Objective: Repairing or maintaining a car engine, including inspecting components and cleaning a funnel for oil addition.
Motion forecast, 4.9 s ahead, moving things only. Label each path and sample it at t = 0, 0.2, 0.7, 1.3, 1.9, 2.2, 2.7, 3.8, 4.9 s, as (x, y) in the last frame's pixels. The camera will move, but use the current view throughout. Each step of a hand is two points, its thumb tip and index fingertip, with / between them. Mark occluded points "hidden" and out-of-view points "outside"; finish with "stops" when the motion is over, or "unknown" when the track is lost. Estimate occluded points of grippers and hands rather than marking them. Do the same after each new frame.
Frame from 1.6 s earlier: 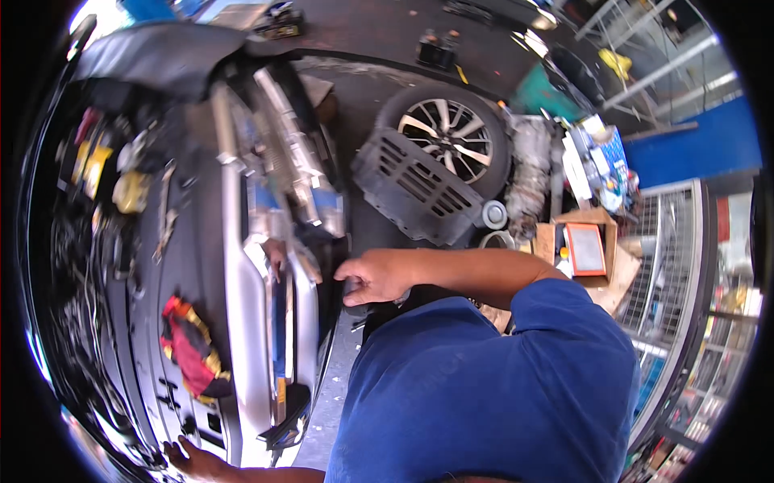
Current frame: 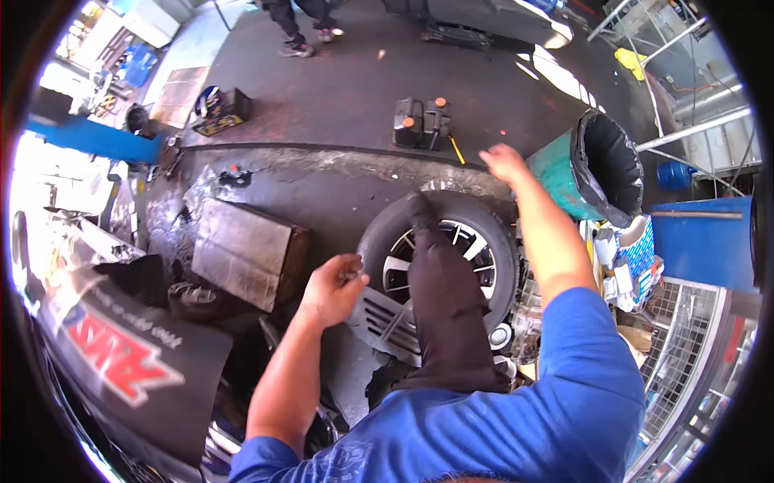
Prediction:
black oil jug with orange cap: (409, 123) (409, 123) (408, 127) (389, 148) (350, 283) (370, 346) (372, 391) (425, 382) (434, 428)
black oil jug with orange cap: (437, 122) (437, 122) (439, 128) (426, 132) (475, 159) (520, 255) (526, 392) (497, 439) (466, 466)
orange oil jug cap: (440, 103) (440, 103) (441, 108) (433, 110) (481, 124) (546, 224) (544, 388) (505, 440) outside
left hand: (362, 285)/(356, 268) (389, 172)/(383, 168) (420, 121)/(412, 124) (399, 134)/(395, 142) (366, 298)/(363, 299) (363, 356)/(363, 356) (376, 406)/(376, 405) (443, 404)/(430, 396) outside
right hand: (494, 169)/(501, 174) (434, 129)/(443, 129) (424, 135)/(427, 135) (428, 140)/(425, 138) (489, 164)/(484, 165) (546, 280)/(539, 271) (541, 414)/(553, 393) (500, 459)/(505, 451) (483, 479)/(484, 470)

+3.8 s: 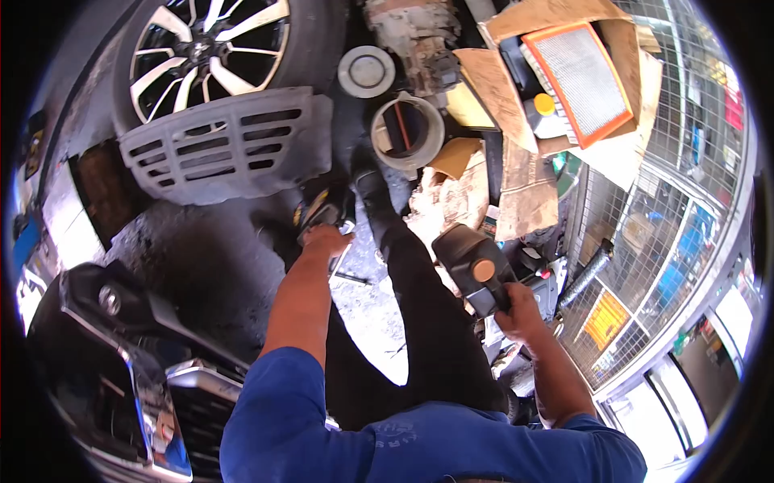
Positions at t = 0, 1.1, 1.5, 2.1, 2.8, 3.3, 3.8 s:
black oil jug with orange cap: (322, 210) (338, 288) (338, 288) hidden hidden hidden hidden
black oil jug with orange cap: (474, 268) outside outside outside outside outside outside
orange oil jug cap: (484, 270) outside hidden hidden outside outside outside
left hand: (354, 233)/(331, 229) outside outside outside outside outside outside
right hand: (501, 309)/(505, 287) (387, 480)/(353, 471) outside outside outside outside outside

